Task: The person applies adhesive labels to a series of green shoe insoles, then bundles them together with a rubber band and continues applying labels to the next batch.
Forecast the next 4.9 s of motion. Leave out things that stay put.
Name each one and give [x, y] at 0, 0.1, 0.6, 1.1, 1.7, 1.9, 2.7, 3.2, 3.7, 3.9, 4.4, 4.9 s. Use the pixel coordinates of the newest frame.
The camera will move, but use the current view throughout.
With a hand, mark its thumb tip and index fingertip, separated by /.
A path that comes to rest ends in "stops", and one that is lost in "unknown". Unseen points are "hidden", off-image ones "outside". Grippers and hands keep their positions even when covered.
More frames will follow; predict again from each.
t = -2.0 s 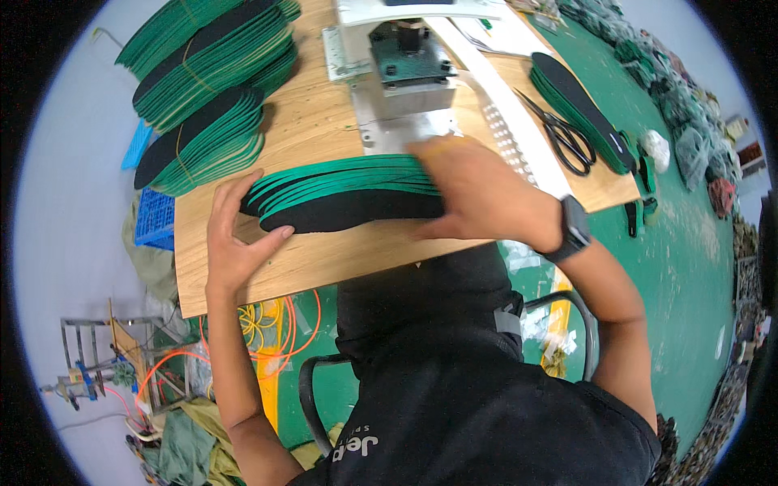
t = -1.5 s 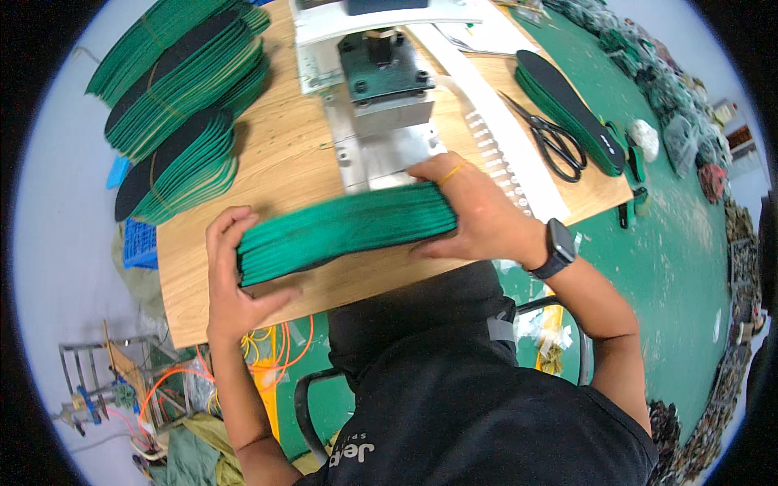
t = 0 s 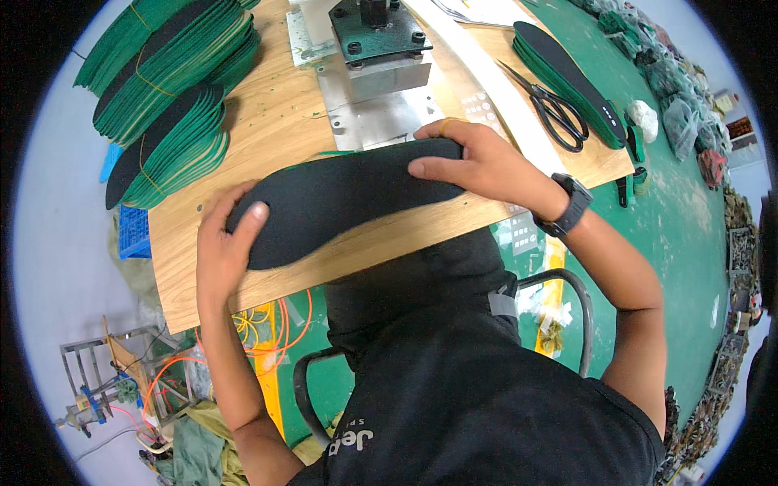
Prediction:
stack of black and green insoles: [344, 194] [343, 188] [349, 182] [347, 185] [322, 140] stops
clear strip of white logo labels: [486, 119] [486, 119] [486, 119] [486, 119] [486, 119] [486, 119] [445, 193] [416, 196] [414, 209] [418, 215] [425, 227] [424, 249]
black scissors: [550, 107] [550, 107] [550, 107] [550, 107] [550, 107] [550, 107] [550, 107] [539, 105] [514, 268] [506, 263] [503, 257] [510, 273]
left hand: [249, 210]/[247, 184] [230, 203]/[236, 178] [281, 269]/[243, 188] [280, 259]/[219, 180] [264, 203]/[218, 138] [243, 204]/[203, 157] [455, 178]/[445, 190] [423, 177]/[430, 181] [422, 177]/[425, 185] [426, 180]/[428, 189] [438, 193]/[441, 200] [440, 224]/[437, 229]
right hand: [423, 171]/[427, 135] [429, 165]/[439, 118] [447, 201]/[444, 125] [446, 190]/[446, 115] [404, 133]/[416, 85] [441, 125]/[449, 81] [494, 228]/[496, 209] [562, 128]/[562, 98] [528, 319]/[501, 243] [521, 320]/[491, 234] [516, 309]/[486, 241] [515, 302]/[507, 247]

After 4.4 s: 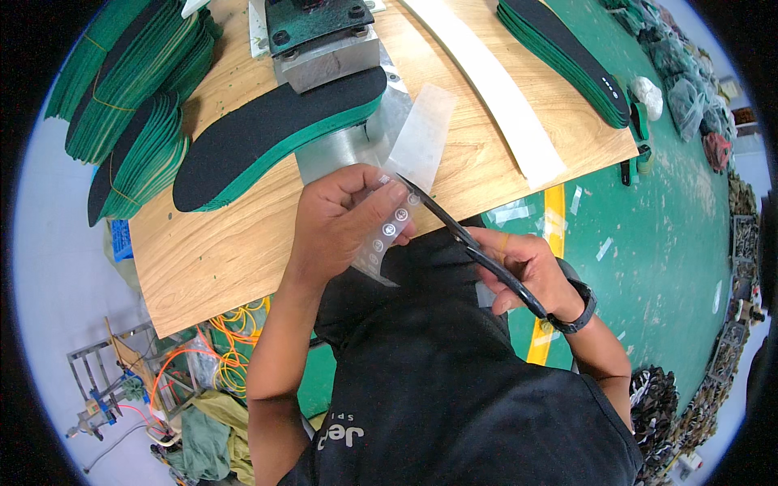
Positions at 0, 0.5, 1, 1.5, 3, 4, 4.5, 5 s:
clear strip of white logo labels: [391, 221] [402, 249] [510, 306] [386, 251] [349, 161] [346, 170] [344, 180] [357, 162]
black scissors: [481, 253] [491, 269] [546, 81] [552, 85] stops
left hand: [395, 188]/[402, 194] [402, 222]/[400, 226] [459, 261]/[467, 252] [341, 196]/[350, 184] [303, 133]/[279, 82] [295, 138]/[277, 93] [259, 115]/[261, 102] [236, 119]/[238, 120]
right hand: [490, 318]/[461, 236] [492, 306]/[486, 242] [557, 109]/[570, 73] [395, 244]/[399, 246] [365, 107]/[364, 131] [364, 105]/[362, 133] [374, 165]/[376, 188] [366, 109]/[371, 136]

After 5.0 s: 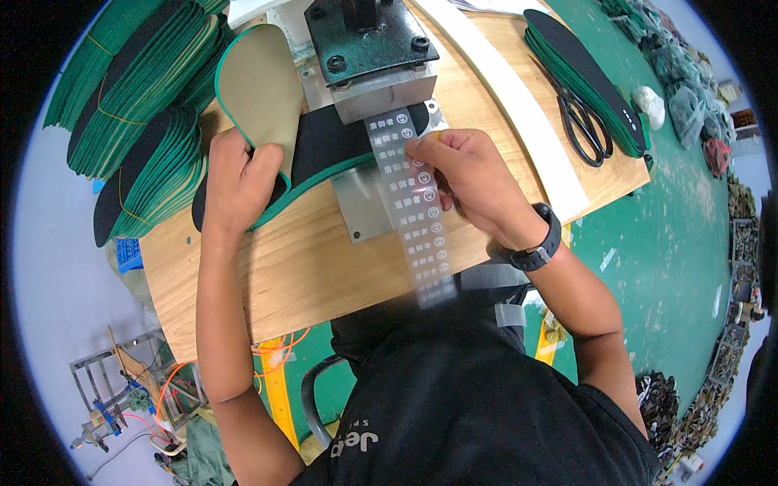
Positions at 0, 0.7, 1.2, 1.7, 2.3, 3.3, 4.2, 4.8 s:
clear strip of white logo labels: [415, 207] [406, 210] [455, 197] [414, 208] [397, 209] [411, 209] [403, 201] [403, 208]
left hand: [271, 145]/[271, 144] [319, 155]/[305, 104] [294, 146]/[290, 91] [271, 105]/[273, 102] [324, 156]/[300, 112] [331, 169]/[304, 99] [262, 113]/[266, 100] [303, 138]/[284, 115]
right hand: [412, 143]/[416, 171] [407, 135]/[410, 168] [474, 134]/[462, 158] [407, 146]/[415, 173] [405, 136]/[411, 174] [405, 147]/[409, 170] [407, 146]/[413, 175] [401, 143]/[412, 176]

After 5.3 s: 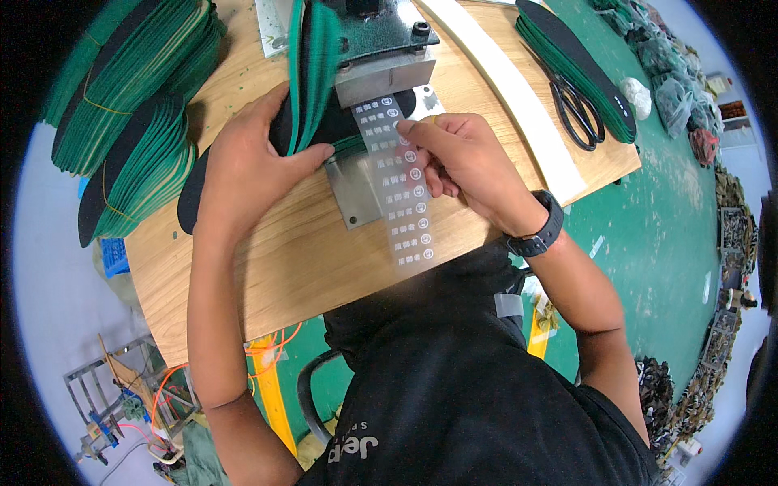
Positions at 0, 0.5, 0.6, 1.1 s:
clear strip of white logo labels: [400, 182] [403, 192] [401, 191] [423, 167]
left hand: [320, 150]/[288, 91] [322, 154]/[292, 90] [325, 154]/[295, 88] [285, 131]/[277, 80]
right hand: [405, 125]/[411, 156] [398, 137]/[408, 163] [400, 136]/[405, 164] [436, 114]/[433, 140]

